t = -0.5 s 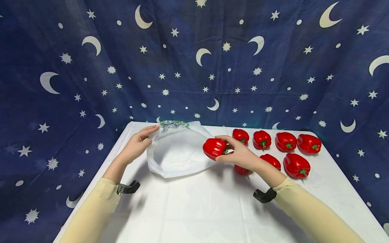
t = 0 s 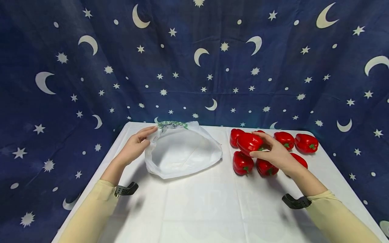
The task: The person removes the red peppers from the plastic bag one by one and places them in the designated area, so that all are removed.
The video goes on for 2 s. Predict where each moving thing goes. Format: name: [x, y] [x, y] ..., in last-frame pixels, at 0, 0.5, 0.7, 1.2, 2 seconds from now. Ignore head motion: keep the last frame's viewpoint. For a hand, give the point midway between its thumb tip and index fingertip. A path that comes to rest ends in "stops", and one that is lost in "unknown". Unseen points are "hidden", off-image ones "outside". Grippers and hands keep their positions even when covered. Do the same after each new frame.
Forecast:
red bell pepper: [250, 144] [279, 144] [287, 144] [317, 150] [323, 166]
right hand: [254, 143] [283, 143] [291, 144] [323, 148] [331, 164]

